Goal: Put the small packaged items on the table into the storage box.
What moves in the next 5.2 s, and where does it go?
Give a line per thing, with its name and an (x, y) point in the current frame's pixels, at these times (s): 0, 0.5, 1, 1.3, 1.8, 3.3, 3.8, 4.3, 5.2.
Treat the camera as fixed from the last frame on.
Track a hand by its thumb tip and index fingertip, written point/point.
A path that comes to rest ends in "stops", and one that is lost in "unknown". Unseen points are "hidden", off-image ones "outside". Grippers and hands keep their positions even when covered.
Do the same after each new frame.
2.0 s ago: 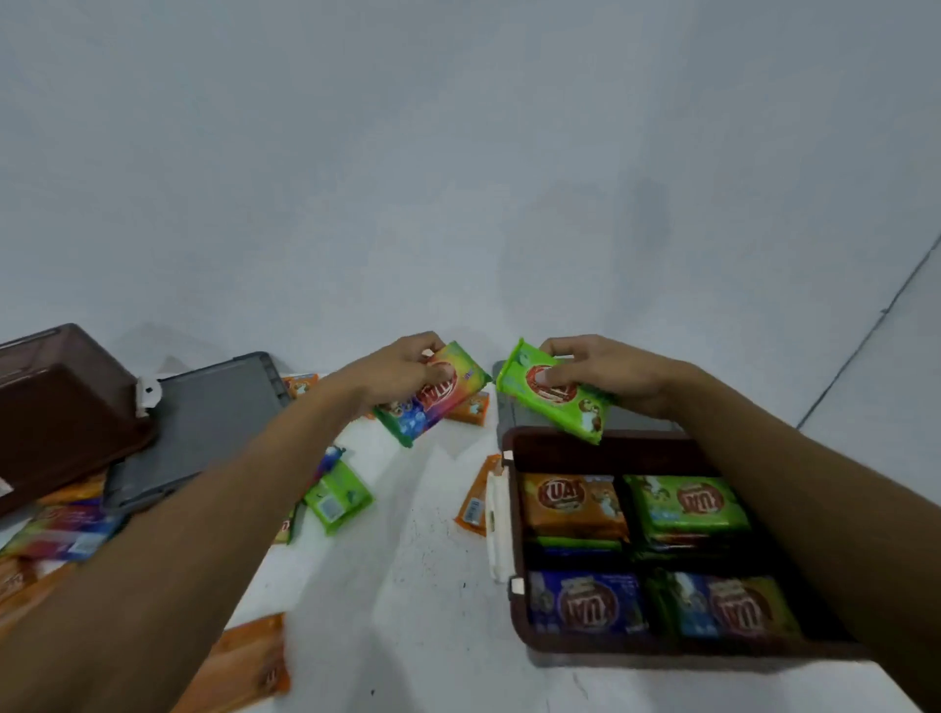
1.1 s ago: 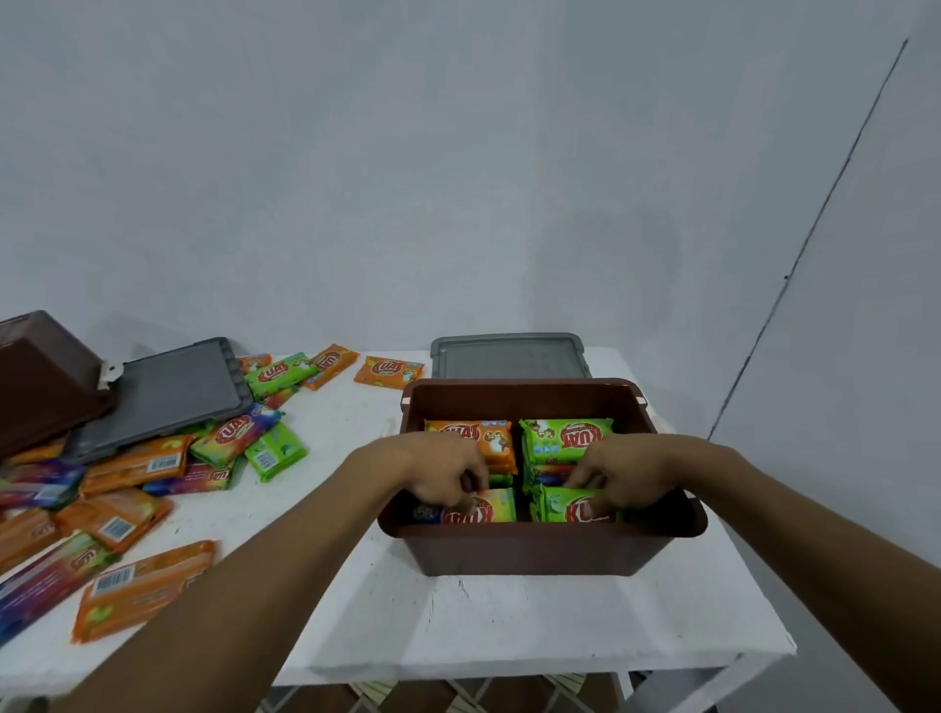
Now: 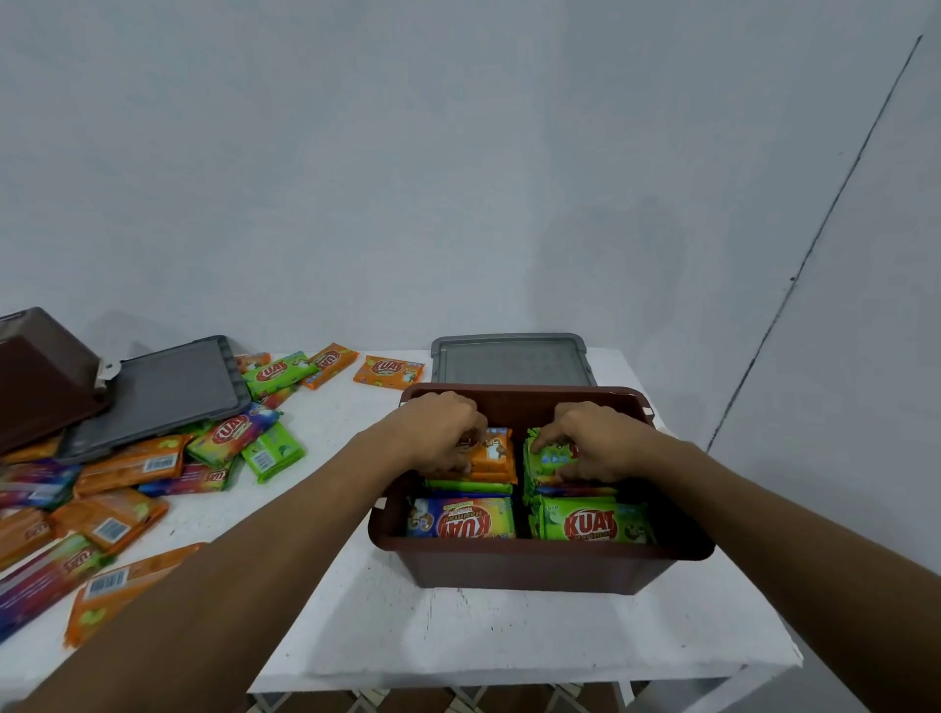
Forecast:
green snack packet: (278, 373) (278, 373) (296, 368) (294, 370) (313, 341) (476, 436) stops
orange snack packet: (390, 372) (390, 372) (382, 370) (390, 376) (400, 335) (562, 437) stops
rainbow snack packet: (234, 432) (234, 432) (234, 432) (234, 432) (234, 432) (234, 432) (243, 429) (252, 426) (251, 423)
green snack packet: (272, 451) (272, 451) (272, 451) (272, 451) (272, 451) (272, 451) (272, 451) (272, 451) (302, 436)
left hand: (474, 464)/(485, 431) (334, 383)/(334, 374) (285, 377)/(279, 354) (294, 367)/(296, 349) (323, 321)/(328, 321) (496, 450)/(494, 411) (322, 399)/(328, 390) (247, 452)/(268, 384) (254, 446)/(264, 395)
right hand: (549, 477)/(527, 446) (431, 374)/(420, 376) (381, 366)/(379, 352) (387, 375)/(396, 357) (396, 339)/(390, 333) (553, 449)/(546, 422) (415, 383)/(414, 384) (305, 434)/(321, 425) (298, 456)/(315, 420)

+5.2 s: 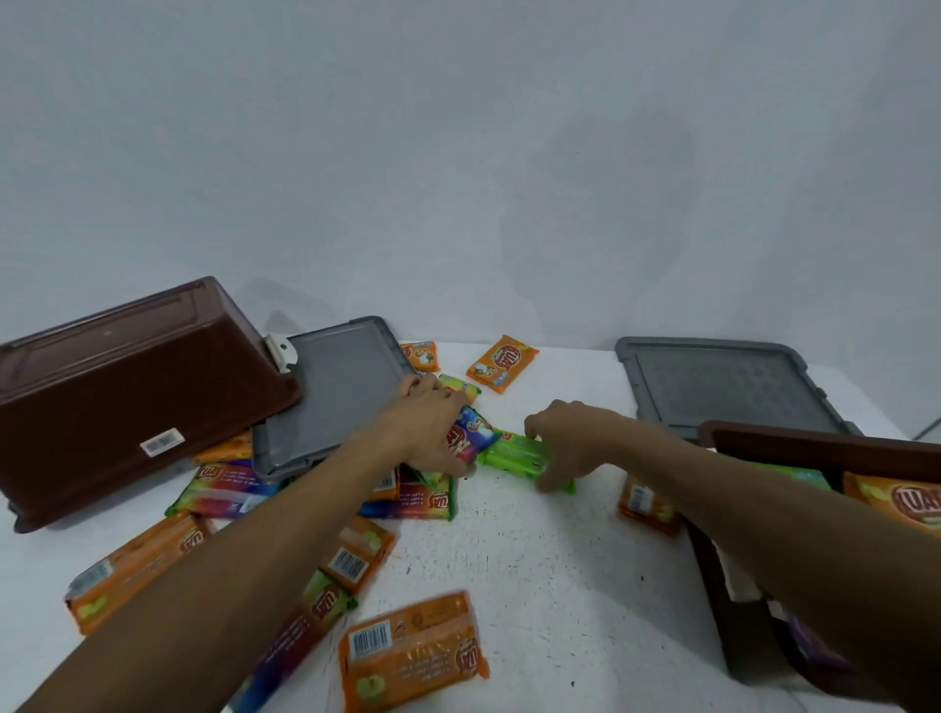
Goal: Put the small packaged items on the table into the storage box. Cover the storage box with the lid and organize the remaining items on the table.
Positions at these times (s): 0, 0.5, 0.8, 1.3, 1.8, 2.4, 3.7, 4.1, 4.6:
rainbow snack packet: (465, 437) (511, 398) (655, 427) (835, 591) (847, 622) (847, 622) (847, 622) (847, 622) hidden
green snack packet: (522, 457) (599, 427) (803, 447) outside outside outside outside outside hidden
gray box lid: (723, 387) (723, 387) (723, 387) (723, 387) (723, 387) (723, 387) (743, 376) (824, 322) (885, 518)
left hand: (479, 469)/(467, 401) (523, 429)/(520, 369) (685, 404)/(672, 387) (859, 578)/(848, 543) (876, 571)/(853, 533) (824, 551)/(804, 482) (660, 348)/(651, 359) (706, 291)/(705, 296) (751, 484)/(736, 492)
right hand: (530, 485)/(528, 436) (615, 401)/(614, 417) (807, 423)/(768, 419) outside outside/(926, 546) (917, 564)/(879, 489) (822, 348)/(832, 342) outside outside

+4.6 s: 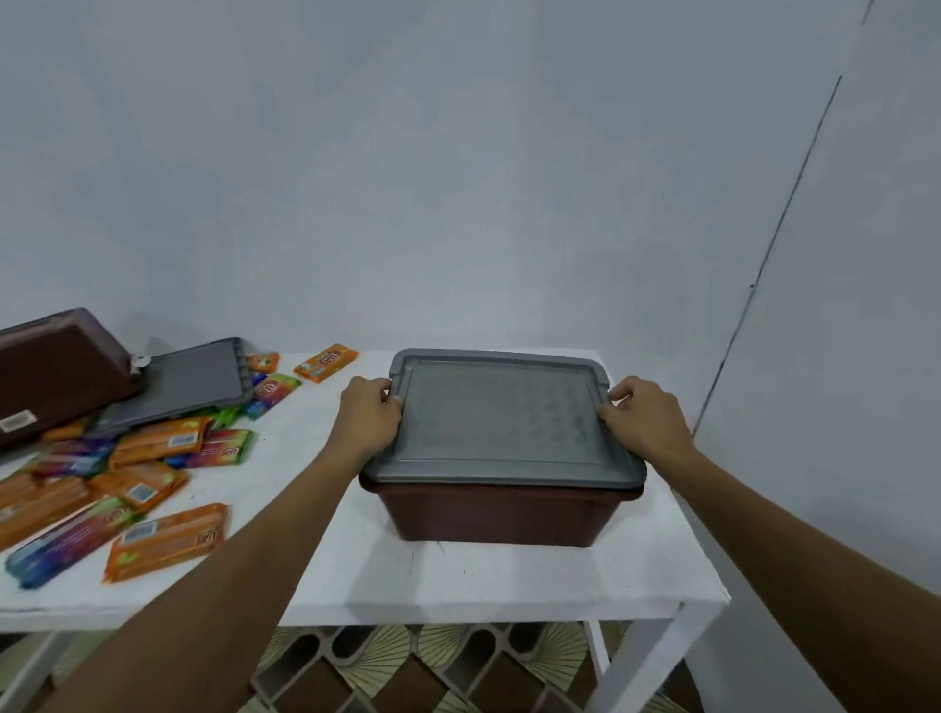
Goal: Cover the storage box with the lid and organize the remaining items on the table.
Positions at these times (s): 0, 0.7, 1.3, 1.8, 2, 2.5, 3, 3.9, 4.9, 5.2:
gray box lid: (501, 419) (503, 429) (500, 429) (498, 450) (508, 464) (489, 423) stops
brown storage box: (500, 509) (500, 509) (500, 516) (504, 538) (507, 553) hidden hidden hidden (350, 492) (350, 492)
orange snack packet: (385, 434) (385, 434) (385, 434) (385, 434) (385, 434) (385, 434) (400, 435) (340, 414) stops
orange snack packet: (166, 541) (166, 541) (166, 541) (166, 541) (166, 541) (166, 541) (166, 541) (166, 541) (136, 544) (166, 536)
rainbow snack packet: (71, 540) (71, 540) (71, 540) (71, 540) (71, 540) (71, 540) (71, 540) (71, 540) (71, 540) (91, 535)
orange snack packet: (41, 507) (41, 507) (41, 507) (41, 507) (41, 507) (41, 507) (41, 507) (41, 507) (19, 515) (40, 508)
orange snack packet: outside outside outside outside outside outside outside outside outside (12, 489)
orange snack packet: (140, 485) (140, 485) (140, 485) (140, 485) (140, 485) (140, 485) (140, 485) (140, 485) (140, 485) (160, 480)
left hand: (394, 397)/(398, 408) (403, 404)/(390, 387) (390, 401)/(394, 401) (407, 380)/(409, 372) (413, 341)/(418, 354) (414, 342)/(412, 343) (412, 397)/(417, 400) (266, 421)/(275, 412) (21, 535)/(51, 478) (62, 529)/(92, 469)
right hand: (602, 404)/(607, 397) (604, 409)/(615, 399) (596, 413)/(600, 408) (534, 389)/(537, 372) (501, 372)/(504, 370) (446, 356)/(446, 354) (419, 365)/(417, 366) (310, 396)/(311, 398) (107, 502)/(154, 472) (140, 490)/(188, 464)

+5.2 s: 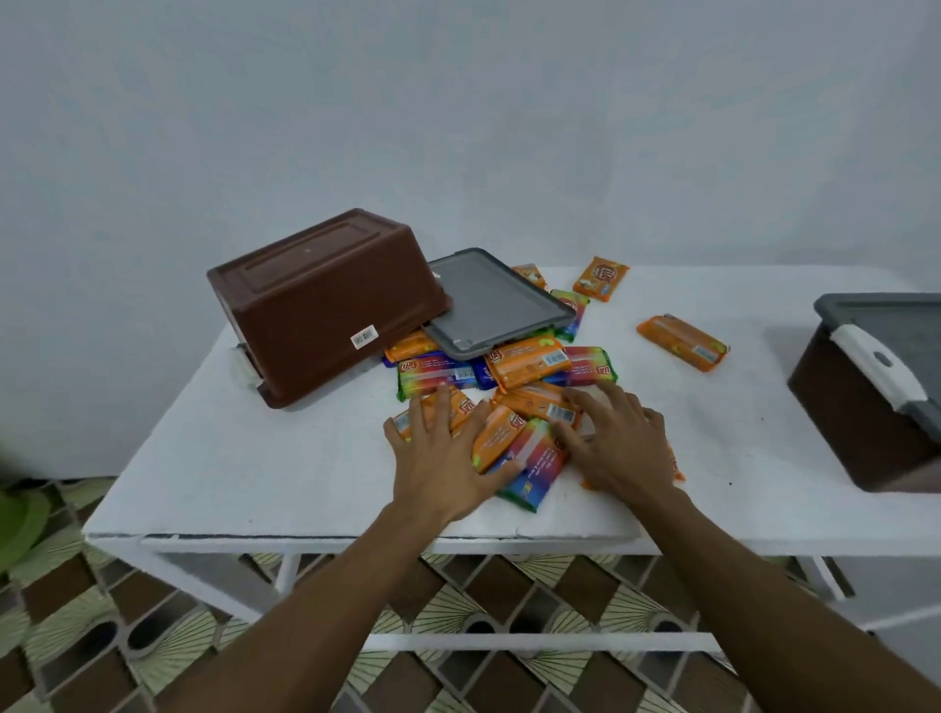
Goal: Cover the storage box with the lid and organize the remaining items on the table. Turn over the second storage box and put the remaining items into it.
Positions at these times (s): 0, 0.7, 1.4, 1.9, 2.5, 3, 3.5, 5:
brown storage box: (329, 303) (329, 303) (325, 302) (286, 324) (238, 285) (226, 261) (227, 369) (254, 384)
orange snack packet: (635, 468) (673, 432) stops
rainbow snack packet: (531, 463) (595, 434) (506, 449) (506, 449) (506, 449) (506, 449) (506, 449) (564, 440)
orange snack packet: (496, 437) (548, 407) (535, 400) stops
orange snack packet: (428, 415) (514, 380) (492, 388) stops
orange snack packet: (541, 406) hidden hidden (611, 379) stops
orange snack packet: (526, 360) (578, 338) stops
rainbow snack packet: (582, 366) (616, 329) hidden hidden hidden hidden hidden (609, 327)
left hand: (521, 458)/(482, 394) (525, 404)/(509, 380) (259, 318)/(242, 277) (163, 353)/(178, 324) outside/(82, 261) outside/(83, 256) (65, 330)/(83, 347) (454, 352)/(457, 333)
right hand: (556, 417)/(568, 390) (576, 385)/(571, 371) (351, 317)/(364, 306) (316, 263)/(357, 249) (291, 172)/(317, 250) (340, 183)/(329, 238) (343, 273)/(322, 333) (588, 444)/(566, 423)

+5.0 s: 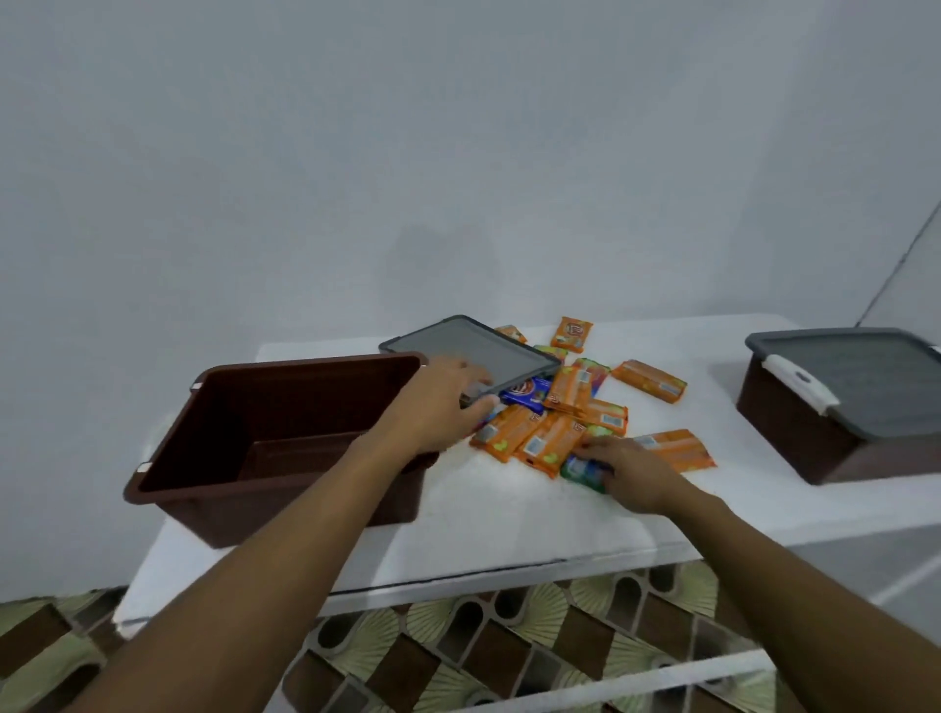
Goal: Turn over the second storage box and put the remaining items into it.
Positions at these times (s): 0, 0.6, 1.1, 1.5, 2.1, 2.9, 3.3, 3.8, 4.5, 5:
orange snack packet: (673, 451) (669, 457) (670, 439) (540, 374) (370, 441) (364, 440) (372, 440) stops
rainbow snack packet: (588, 465) (627, 447) (610, 432) (433, 371) (280, 450) stops
orange snack packet: (550, 442) (550, 442) (550, 442) (550, 442) (550, 442) (550, 442) (550, 442) (550, 442) (553, 429) (473, 366)
orange snack packet: (603, 416) (603, 416) (603, 416) (603, 416) (603, 416) (603, 416) (603, 416) (592, 415) (625, 426) (572, 381)
left hand: (495, 395)/(490, 382) (630, 477)/(596, 443) (591, 409)/(590, 428) (427, 354)/(423, 360) (289, 433)/(304, 433) (274, 440)/(293, 427) (348, 396)/(341, 391) (553, 398)/(543, 399) (538, 409)/(542, 426) (478, 349)/(475, 357)
right hand: (602, 470)/(577, 455) (675, 473)/(657, 434) (671, 410)/(664, 429) (529, 375)/(528, 362) (366, 427)/(358, 426) (365, 445)/(368, 417) (404, 387)/(397, 383) (592, 431)/(581, 396) (629, 423)/(626, 410) (566, 371)/(562, 371)

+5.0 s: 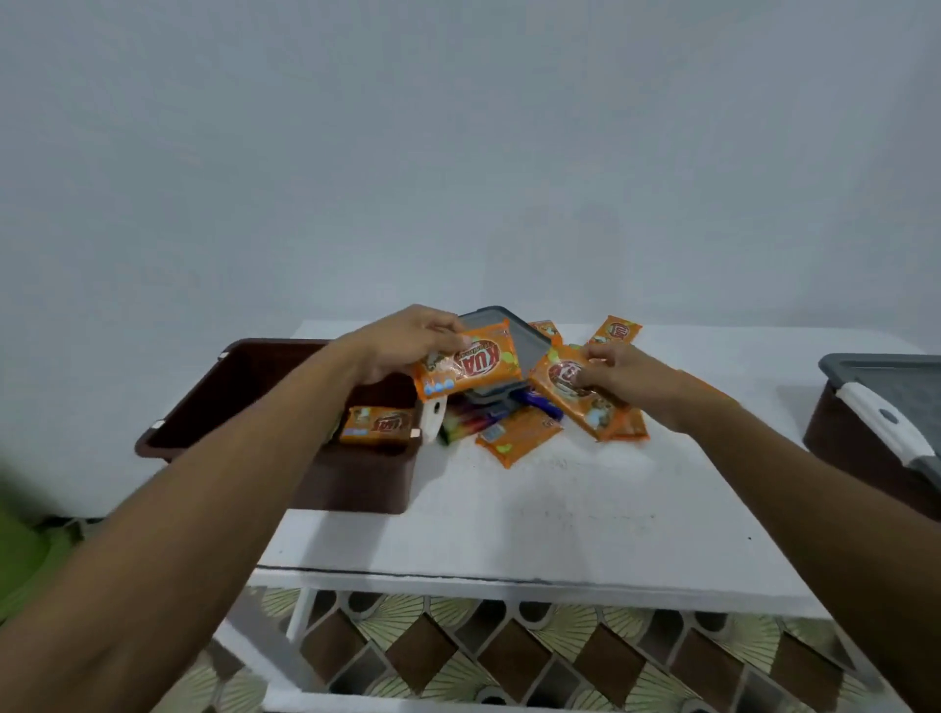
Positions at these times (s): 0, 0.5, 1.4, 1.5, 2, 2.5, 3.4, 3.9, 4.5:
orange snack packet: (466, 362) (291, 435) (279, 461) stops
orange snack packet: (518, 434) (518, 434) (518, 434) (518, 434) (518, 434) (517, 431) (519, 374) (299, 382) (299, 412)
orange snack packet: (578, 388) (357, 395) (358, 463) stops
orange snack packet: (623, 422) (623, 422) (623, 422) (623, 422) (623, 422) (641, 437) (620, 400) (409, 342) (379, 419)
left hand: (470, 344)/(470, 352) (286, 417)/(307, 418) (308, 423)/(313, 435) (316, 410)/(319, 423) (467, 345)/(464, 350) (552, 450)/(557, 424) (529, 361)/(535, 357) (304, 369)/(315, 363) (305, 382)/(317, 378)
right hand: (570, 377)/(568, 376) (347, 381)/(337, 375) (337, 429)/(342, 439) (341, 413)/(344, 424) (579, 400)/(582, 412) (617, 458)/(634, 425) (608, 379)/(605, 377) (382, 328)/(387, 316) (365, 380)/(363, 369)

